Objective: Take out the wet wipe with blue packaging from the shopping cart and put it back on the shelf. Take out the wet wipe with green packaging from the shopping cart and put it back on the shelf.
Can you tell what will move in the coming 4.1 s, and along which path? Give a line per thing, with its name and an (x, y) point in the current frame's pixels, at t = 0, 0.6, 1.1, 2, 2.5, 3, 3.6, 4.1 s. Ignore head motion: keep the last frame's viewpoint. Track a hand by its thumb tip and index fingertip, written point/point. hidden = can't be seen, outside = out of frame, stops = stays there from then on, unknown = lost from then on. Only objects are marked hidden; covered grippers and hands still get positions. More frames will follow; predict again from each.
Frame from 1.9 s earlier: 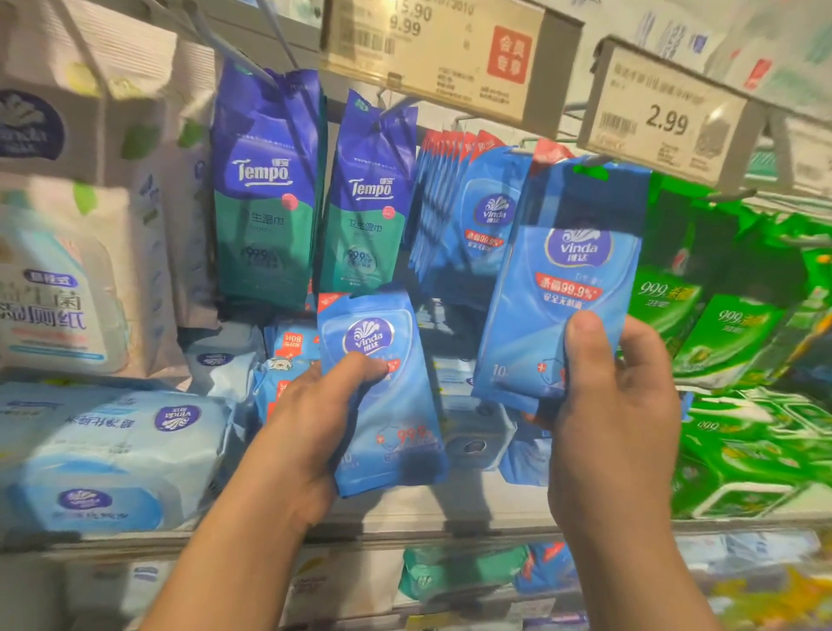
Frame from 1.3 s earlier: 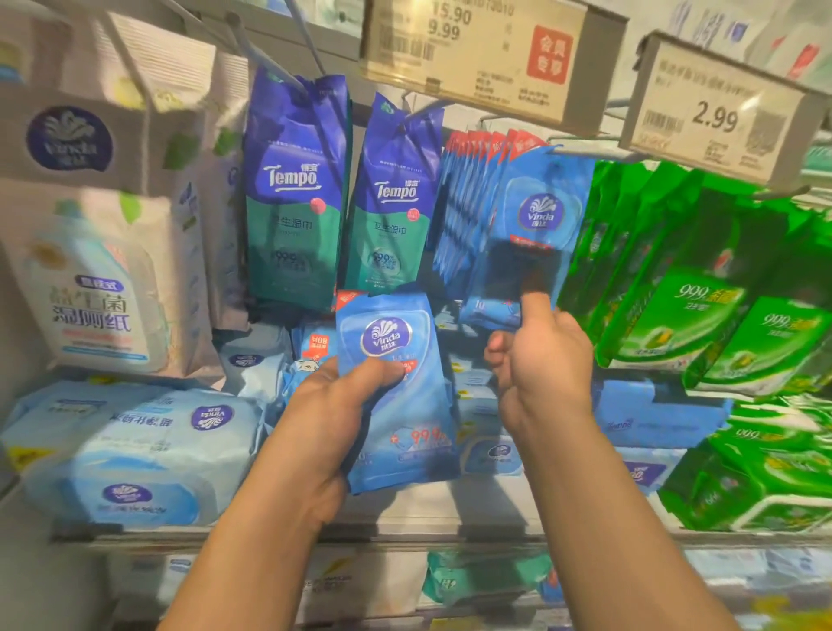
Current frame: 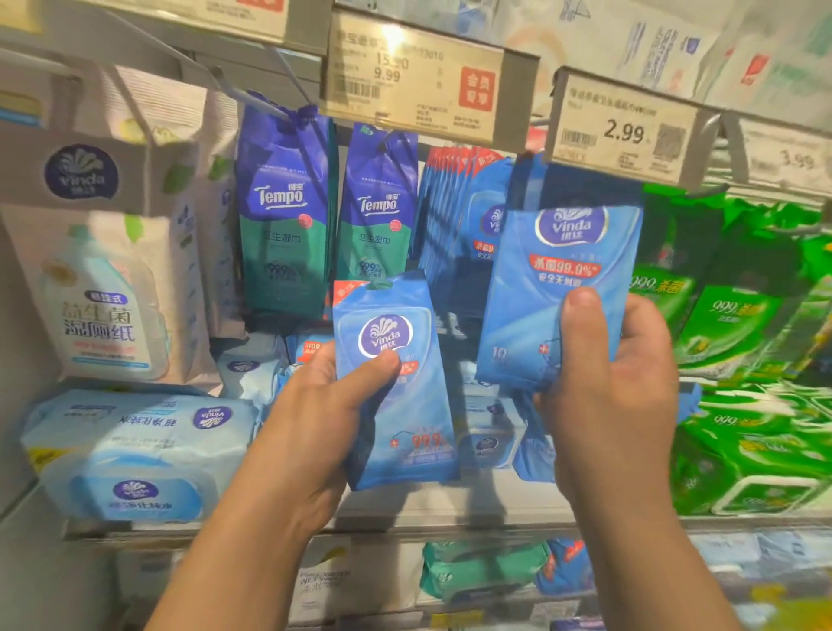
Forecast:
blue Vinda wet wipe pack: (559, 276) (508, 249) (508, 245) hidden hidden hidden hidden hidden
blue Vinda wet wipe pack: (393, 380) (374, 380) (390, 367) (559, 283) (522, 252) (410, 308) stops
left hand: (403, 362)/(404, 341) (381, 364)/(380, 340) (406, 355)/(398, 334) (526, 326)/(542, 320) (490, 292)/(463, 340) (442, 424)/(376, 374) outside unknown
right hand: (584, 289)/(567, 304) (509, 285)/(503, 323) (486, 340)/(459, 370) (571, 319)/(539, 336) (512, 294)/(498, 319) (452, 417)/(454, 408) outside unknown

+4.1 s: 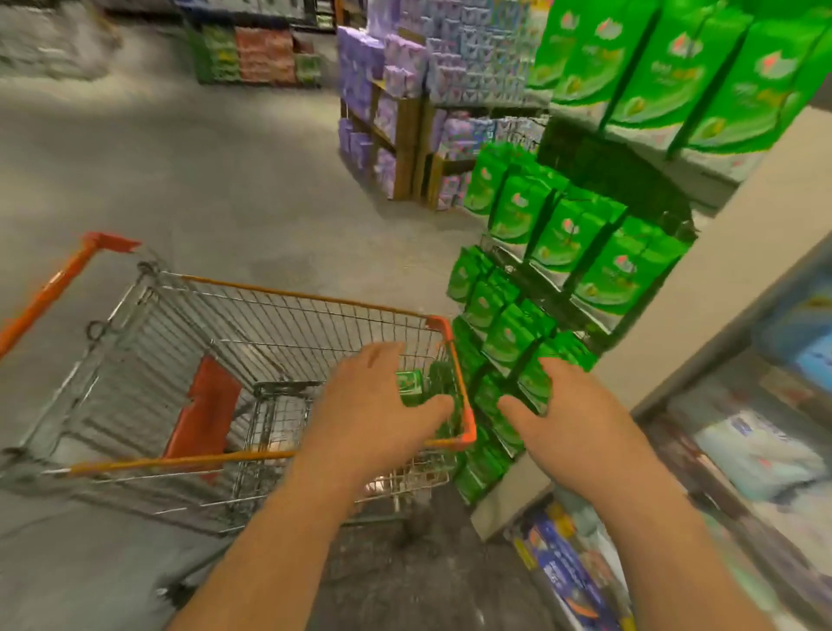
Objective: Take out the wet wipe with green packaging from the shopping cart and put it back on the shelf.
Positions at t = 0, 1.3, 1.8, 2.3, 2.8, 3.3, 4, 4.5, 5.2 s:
green wet wipe pack with lid: (424, 386) (424, 386) (401, 387) (382, 349) (388, 283) (581, 341) outside hidden hidden
left hand: (450, 391)/(404, 327) (378, 353)/(380, 361) (388, 366)/(384, 392) (382, 327)/(370, 357) (381, 259)/(388, 284) (582, 314)/(585, 329) unknown
right hand: (496, 391)/(535, 360) (397, 363)/(417, 367) (398, 374)/(427, 384) (389, 336)/(395, 353) (403, 280)/(391, 283) (584, 320)/(572, 328) unknown

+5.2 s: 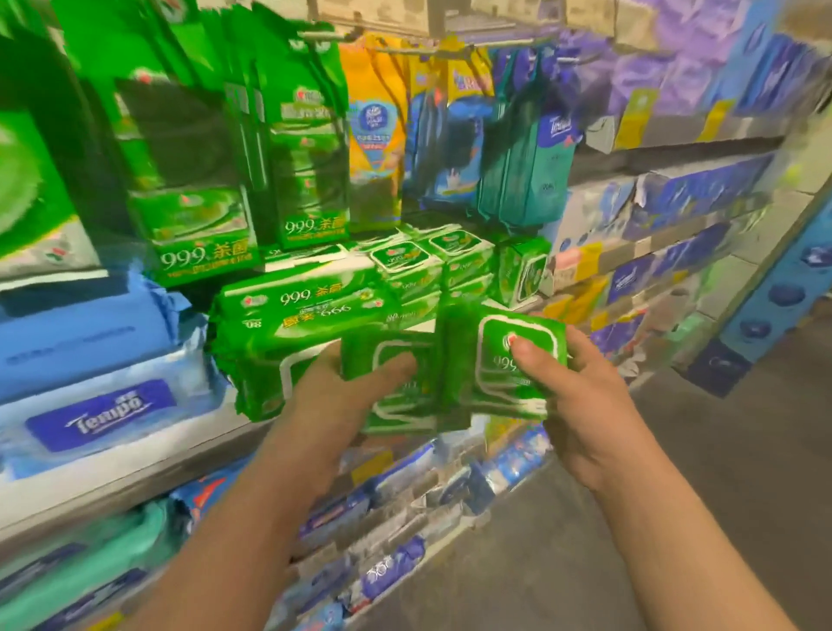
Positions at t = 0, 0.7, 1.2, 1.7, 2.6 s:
green wet wipe pack with lid: (507, 362) (439, 305) (495, 257) (540, 277) (491, 285)
green wet wipe pack with lid: (397, 380) (375, 316) (438, 292) (460, 293) (430, 304)
left hand: (424, 357)/(384, 345) (396, 283)/(319, 290) (449, 280)/(416, 267) (471, 276)/(461, 245) (461, 301)/(445, 271)
right hand: (514, 347)/(518, 319) (435, 321)/(437, 285) (493, 233)/(463, 219) (526, 283)/(530, 264) (484, 305)/(469, 260)

